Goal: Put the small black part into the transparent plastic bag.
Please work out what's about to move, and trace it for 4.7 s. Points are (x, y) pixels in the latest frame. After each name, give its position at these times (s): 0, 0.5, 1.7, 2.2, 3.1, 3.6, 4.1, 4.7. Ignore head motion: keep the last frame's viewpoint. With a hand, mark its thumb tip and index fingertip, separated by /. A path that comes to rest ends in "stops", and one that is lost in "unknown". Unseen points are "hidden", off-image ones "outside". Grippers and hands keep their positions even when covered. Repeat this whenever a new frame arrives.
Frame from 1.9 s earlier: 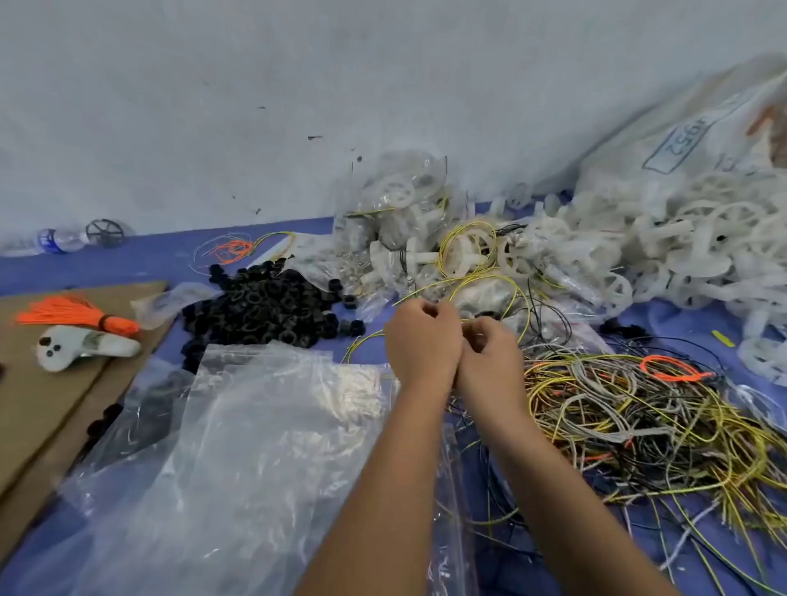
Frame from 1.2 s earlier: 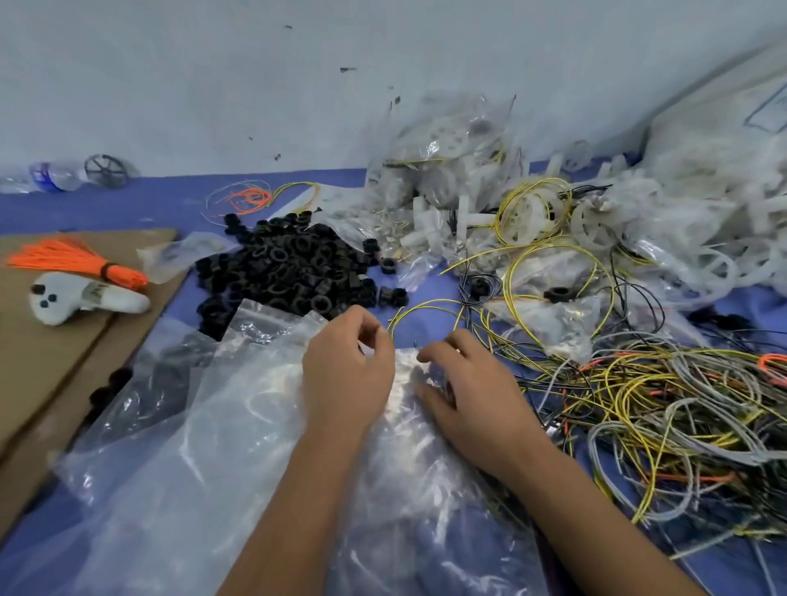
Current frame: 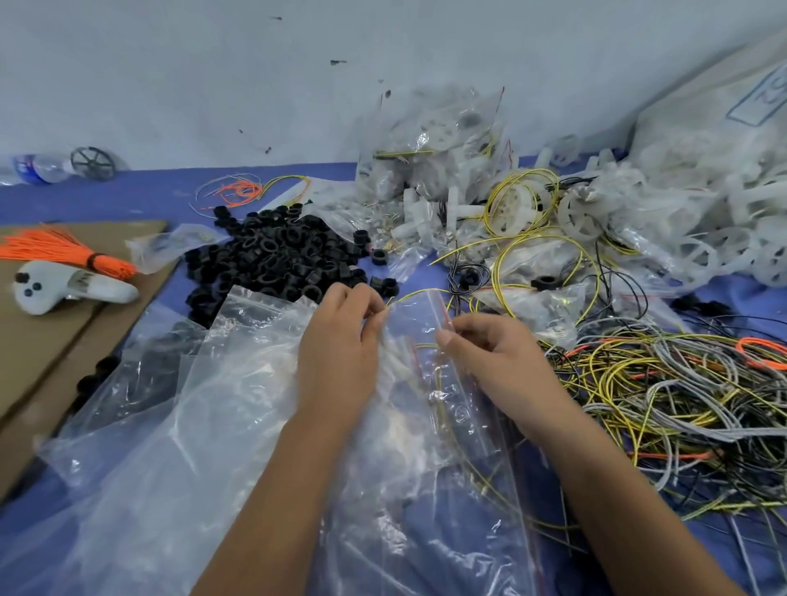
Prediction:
transparent zip bag with red seal: (295, 369) (309, 375) (309, 375) (300, 369) (285, 353) (288, 360) (288, 364) (313, 342)
small black ring part: (376, 285) (376, 285) (376, 285) (376, 285) (386, 286) (392, 286) (446, 276) (422, 300)
left hand: (379, 311)/(380, 317) (444, 321)/(411, 358) (407, 325)/(400, 342) (388, 313)/(381, 320) (361, 309)/(353, 300) (396, 333)/(389, 334) (399, 335)/(395, 339) (442, 312)/(431, 324)
right hand: (438, 331)/(439, 343) (435, 338)/(443, 360) (433, 341)/(443, 333) (468, 339)/(452, 328) (405, 357)/(411, 322) (423, 290)/(391, 278) (453, 273)/(442, 253) (427, 358)/(420, 354)

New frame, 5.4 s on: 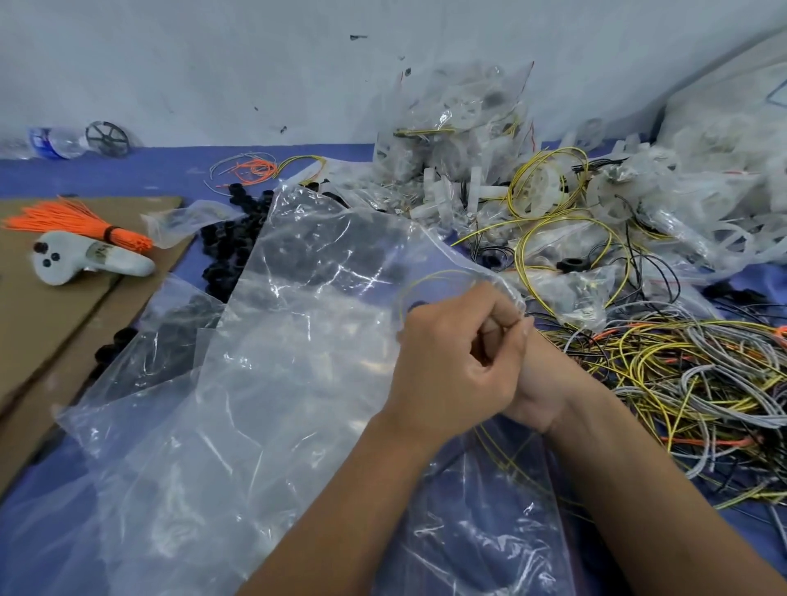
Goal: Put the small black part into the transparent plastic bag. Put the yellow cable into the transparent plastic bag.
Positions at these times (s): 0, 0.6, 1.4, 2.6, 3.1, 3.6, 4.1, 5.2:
transparent zip bag with red seal: (344, 289) (342, 333) (324, 328) (318, 320) (320, 322) (318, 322) (320, 319) (330, 322)
small black ring part: (416, 308) (358, 335) (363, 349) stops
coiled yellow cable: (547, 184) (547, 184) (547, 184) (545, 181) (545, 176) (544, 186) (512, 246) (465, 317)
white plastic wheel with stem: (536, 192) (536, 192) (536, 192) (536, 192) (549, 175) (499, 211) (452, 245) (452, 245)
left hand: (510, 318)/(501, 328) (494, 302)/(487, 316) (406, 289)/(410, 304) (419, 287)/(422, 305) (421, 288)/(424, 306) (422, 291)/(423, 306) (416, 262)/(430, 281) (443, 301)/(468, 281)
right hand: (441, 326)/(457, 338) (479, 273)/(445, 306) (475, 289)/(463, 299) (505, 217)/(504, 207) (486, 195)/(512, 193) (513, 187)/(510, 220) (555, 234)/(544, 277) (484, 289)/(456, 283)

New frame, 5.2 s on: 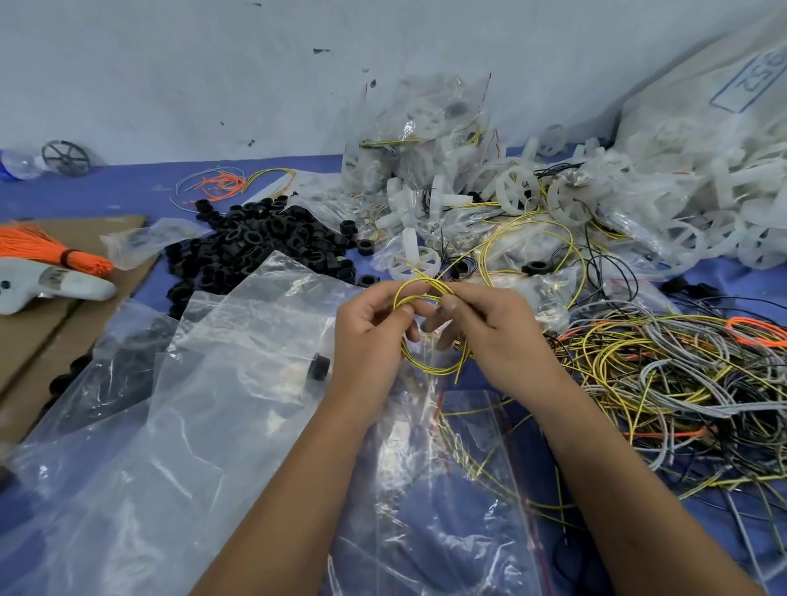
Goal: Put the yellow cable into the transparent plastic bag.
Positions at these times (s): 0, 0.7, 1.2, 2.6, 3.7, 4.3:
transparent zip bag with red seal: (295, 338) (291, 335) (279, 345) (276, 345) (317, 337) (294, 346)
coiled yellow cable: (430, 326) (484, 268) (438, 319) (445, 333) (352, 336) (289, 345)
left hand: (410, 311)/(432, 290) (461, 349)/(425, 328) (380, 308)/(386, 310) (382, 297)/(386, 304) (461, 312)/(461, 316) (399, 299)/(401, 310)
right hand: (449, 296)/(421, 292) (519, 265)/(514, 278) (471, 293)/(475, 315) (468, 297)/(472, 318) (426, 337)/(409, 327) (426, 295)/(409, 334)

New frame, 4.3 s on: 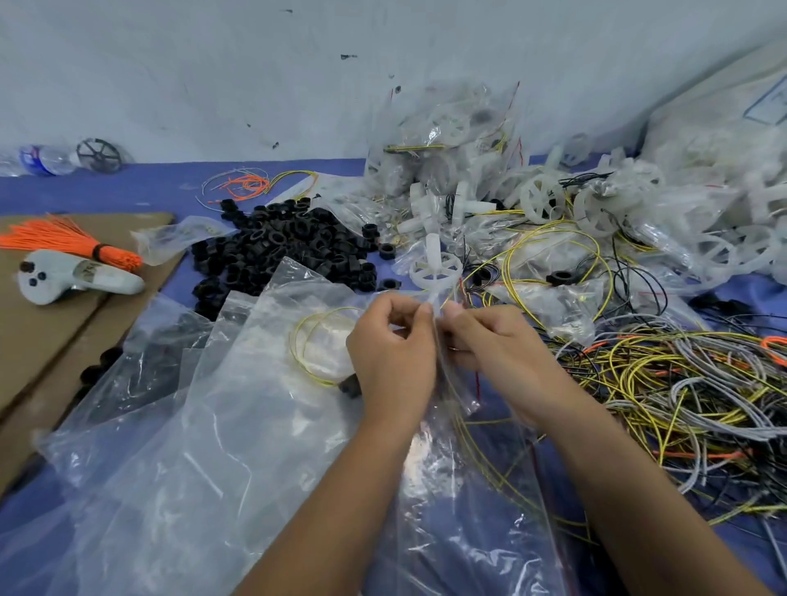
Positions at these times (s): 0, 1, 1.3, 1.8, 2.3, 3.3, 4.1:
transparent zip bag with red seal: (317, 347) (315, 344) (316, 346) (314, 345) (326, 344) (312, 347) (336, 342)
coiled thin black cable: (480, 274) (480, 277) (494, 276) (485, 303) (497, 309) (491, 306) hidden
left hand: (423, 304)/(426, 315) (406, 305)/(409, 316) (407, 305)/(409, 317) (404, 292)/(409, 305) (460, 328)/(433, 318) (404, 304)/(401, 304) (448, 305)/(444, 312)
right hand: (451, 301)/(431, 340) (481, 281)/(485, 296) (521, 272)/(500, 285) (509, 299)/(506, 310) (524, 293)/(525, 298) (514, 289)/(511, 293) (458, 316)/(451, 318)

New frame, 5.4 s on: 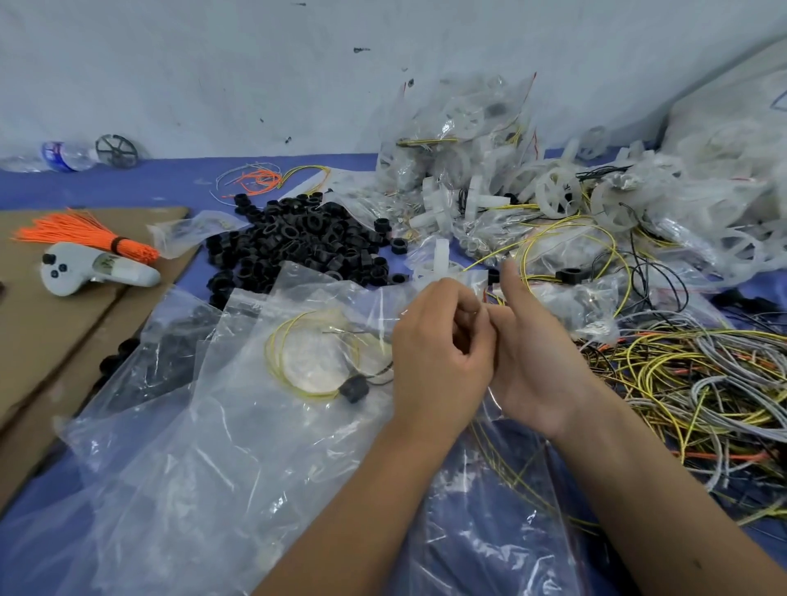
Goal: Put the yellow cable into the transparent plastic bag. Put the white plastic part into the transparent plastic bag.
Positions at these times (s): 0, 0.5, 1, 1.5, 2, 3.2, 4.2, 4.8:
transparent zip bag with red seal: (344, 356) (342, 361) (346, 355) (368, 363) (388, 367) (448, 372) (319, 362) (329, 358)
coiled thin black cable: (366, 353) (285, 366) stops
coiled white plastic cord: hidden hidden hidden outside outside outside (467, 334) hidden
left hand: (476, 313)/(472, 316) (477, 310)/(475, 314) (471, 307)/(473, 311) (484, 321)/(488, 327) (523, 327)/(517, 334) (571, 354)/(569, 363) (427, 300)/(420, 308) (447, 303)/(437, 308)
right hand: (500, 264)/(424, 318) (509, 258)/(417, 307) (477, 272)/(428, 319) (522, 278)/(518, 311) (680, 303)/(681, 311) outside (475, 307)/(475, 329) (459, 342)/(443, 339)

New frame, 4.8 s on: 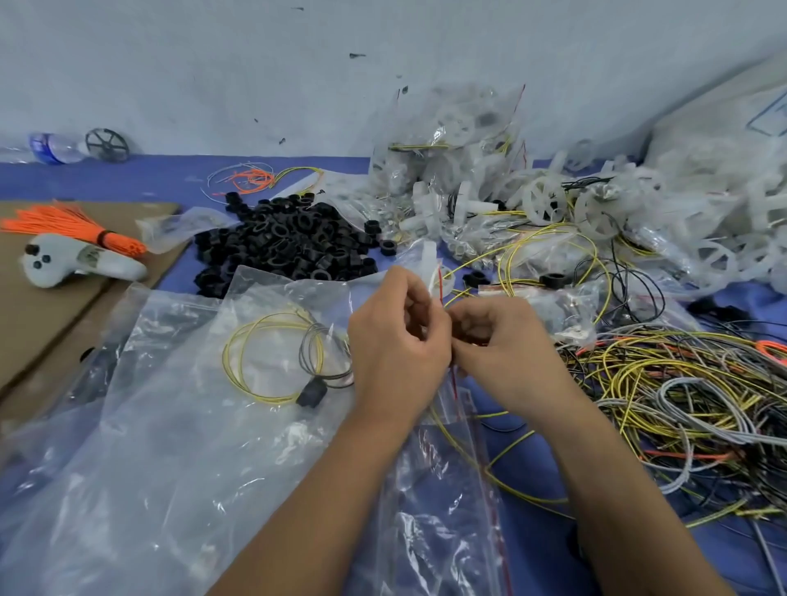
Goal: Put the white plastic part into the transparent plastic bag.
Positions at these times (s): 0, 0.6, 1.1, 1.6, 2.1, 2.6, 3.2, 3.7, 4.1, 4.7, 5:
transparent zip bag with red seal: (314, 354) (321, 351) (311, 351) (309, 358) (300, 358) (317, 363) (296, 371) (292, 369) (293, 369) (305, 363) (310, 359)
left hand: (432, 303)/(422, 307) (448, 308)/(439, 312) (446, 302)/(438, 309) (441, 300)/(434, 309) (389, 294)/(386, 299) (439, 293)/(435, 303) (392, 304)/(387, 309) (405, 309)/(402, 315) (409, 311)/(406, 318) (426, 312)/(422, 320) (431, 314)/(427, 322)
right hand: (443, 341)/(428, 338) (429, 332)/(411, 349) (468, 274)/(403, 307) (464, 272)/(407, 307) (431, 293)/(402, 326) (472, 282)/(462, 317) (450, 270)/(443, 270) (463, 241)/(477, 240) (455, 261)/(489, 241) (471, 251)/(492, 239) (496, 232)/(497, 218)

